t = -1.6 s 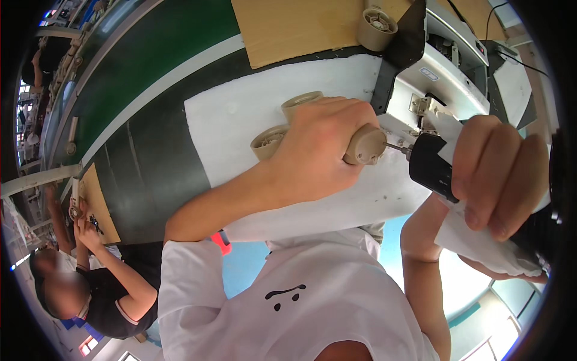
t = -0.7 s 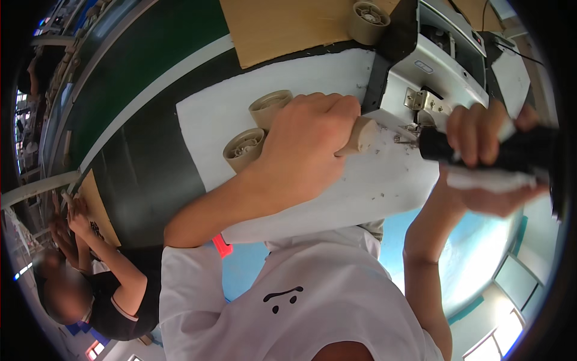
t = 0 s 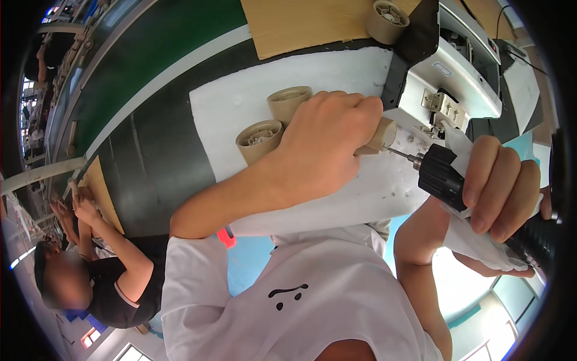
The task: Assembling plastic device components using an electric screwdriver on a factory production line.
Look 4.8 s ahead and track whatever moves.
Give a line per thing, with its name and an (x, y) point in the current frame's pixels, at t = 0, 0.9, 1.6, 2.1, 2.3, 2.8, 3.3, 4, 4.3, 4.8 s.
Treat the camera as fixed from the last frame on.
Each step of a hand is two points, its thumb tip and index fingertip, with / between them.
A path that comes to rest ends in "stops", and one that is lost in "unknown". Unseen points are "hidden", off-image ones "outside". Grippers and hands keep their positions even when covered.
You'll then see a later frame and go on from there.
black electric screwdriver: (478, 199) (486, 186) (496, 124) (499, 123) (497, 104) (490, 203) (471, 191) (502, 128) (499, 108) (478, 217)
right hand: (520, 287)/(532, 237) (530, 272)/(539, 202) (547, 207)/(525, 106) (551, 153)/(503, 69) (549, 144)/(499, 69) (533, 273)/(537, 226) (535, 277)/(542, 220) (548, 206)/(527, 96) (550, 160)/(511, 81) (510, 293)/(525, 249)

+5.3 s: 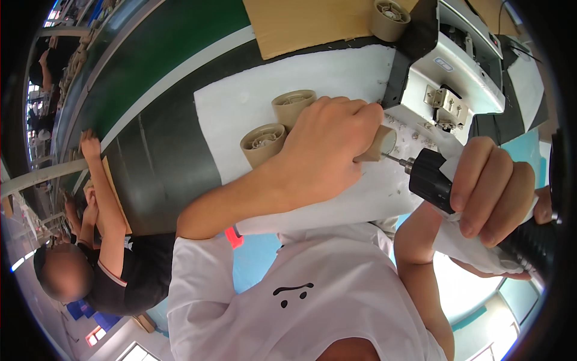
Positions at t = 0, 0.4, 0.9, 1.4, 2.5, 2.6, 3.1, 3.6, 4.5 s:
black electric screwdriver: (473, 203) (509, 115) (504, 124) (502, 110) (489, 187) (501, 171) (497, 120) (501, 125) (480, 199)
pair of beige handheld fans: (317, 137) (326, 131) (328, 134) (325, 134) (329, 137) (330, 138) (334, 137) (333, 135) (333, 142)
left hand: (353, 150)/(366, 134) (354, 143)/(363, 130) (360, 148)/(369, 135) (359, 145)/(367, 134) (372, 147)/(380, 136) (370, 147)/(378, 134) (366, 147)/(376, 133) (365, 145)/(375, 131) (370, 150)/(380, 139)

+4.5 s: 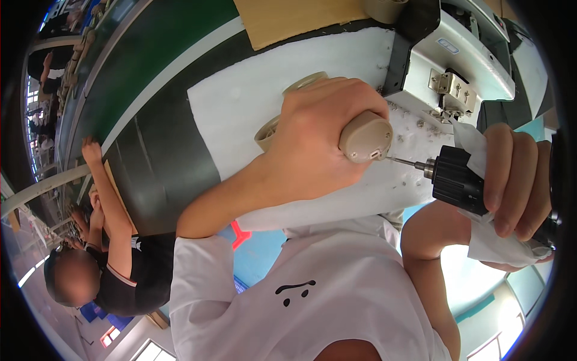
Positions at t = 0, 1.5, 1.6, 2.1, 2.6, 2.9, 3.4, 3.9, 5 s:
black electric screwdriver: (491, 190) (527, 198) (526, 187) (530, 178) (534, 172) (535, 132) (522, 112) (513, 223) (508, 196)
pair of beige handheld fans: (326, 129) (121, 55) stops
pair of beige handheld fans: hidden outside outside outside (325, 81) (339, 107) (341, 108) (348, 101) (352, 102)
left hand: (369, 136)/(379, 123) outside outside outside (345, 86)/(343, 62) (351, 122)/(366, 100) (351, 118)/(368, 99) (353, 116)/(376, 93) (355, 115)/(372, 91)
right hand: (527, 257)/(520, 236) (541, 221)/(528, 185) (541, 209)/(527, 176) (546, 199)/(530, 166) unknown

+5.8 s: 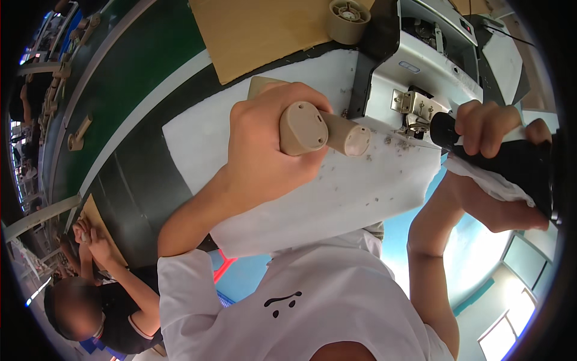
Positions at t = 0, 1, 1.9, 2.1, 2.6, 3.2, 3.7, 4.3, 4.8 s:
black electric screwdriver: (496, 155) (473, 186) (478, 108) (473, 94) (482, 154) (452, 155) (500, 135) (474, 102) (482, 159)
pair of beige handheld fans: (305, 122) (304, 116) (308, 120) (310, 123) (313, 137) (311, 140) (310, 138) (311, 135) (315, 131)
left hand: (319, 136)/(325, 114) (319, 129)/(322, 111) (320, 134)/(323, 116) (317, 136)/(325, 118) (325, 149)/(338, 135) (326, 160)/(341, 141) (324, 156)/(339, 141) (323, 146)/(336, 131) (330, 147)/(342, 131)
right hand: (528, 260)/(534, 134) (532, 252)/(532, 175) (530, 210)/(489, 115) (543, 180)/(495, 81) unknown

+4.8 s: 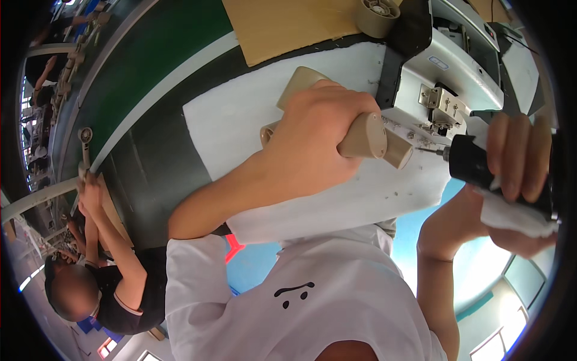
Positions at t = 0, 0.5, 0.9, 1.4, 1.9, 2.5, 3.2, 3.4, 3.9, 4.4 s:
black electric screwdriver: (500, 171) (487, 204) (516, 158) (500, 120) (506, 196) (481, 205) (499, 204) (523, 199) (521, 177) (519, 182)
pair of beige handheld fans: (343, 125) (338, 132) (342, 129) (345, 123) (345, 130) (337, 140) (311, 141) (148, 56) (108, 92) (108, 92)
left hand: (358, 143)/(373, 127) (358, 144)/(374, 130) (353, 144)/(368, 128) (352, 140)/(368, 126) (357, 146)/(375, 132) (356, 150)/(374, 136) (333, 131)/(346, 114) (181, 49)/(178, 36) outside outside
right hand: (544, 216)/(541, 193) (503, 316)/(513, 269) unknown

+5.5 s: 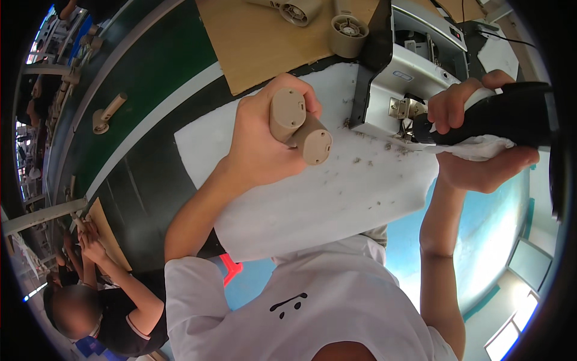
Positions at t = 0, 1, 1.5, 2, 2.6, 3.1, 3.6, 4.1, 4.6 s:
black electric screwdriver: (487, 119) (454, 164) (438, 146) (467, 105) (459, 100) (470, 166) (448, 210) (440, 206) (470, 113)
pair of beige handheld fans: (296, 126) (325, 130) (321, 128) (322, 132) (324, 132) (335, 129) (334, 129) (338, 130) (333, 133)
left hand: (320, 139)/(309, 110) (340, 145)/(330, 118) (340, 144)/(333, 120) (334, 146)/(330, 124) (335, 142)/(333, 121) (339, 145)/(336, 122) (339, 147)/(336, 126) stops
right hand: (539, 174)/(487, 76) (478, 216)/(489, 216) (503, 217)/(481, 183) (530, 146)/(482, 60) (521, 144)/(464, 60) (517, 207)/(502, 153) (508, 250)/(501, 245) (467, 263)/(458, 226) (531, 149)/(495, 64)

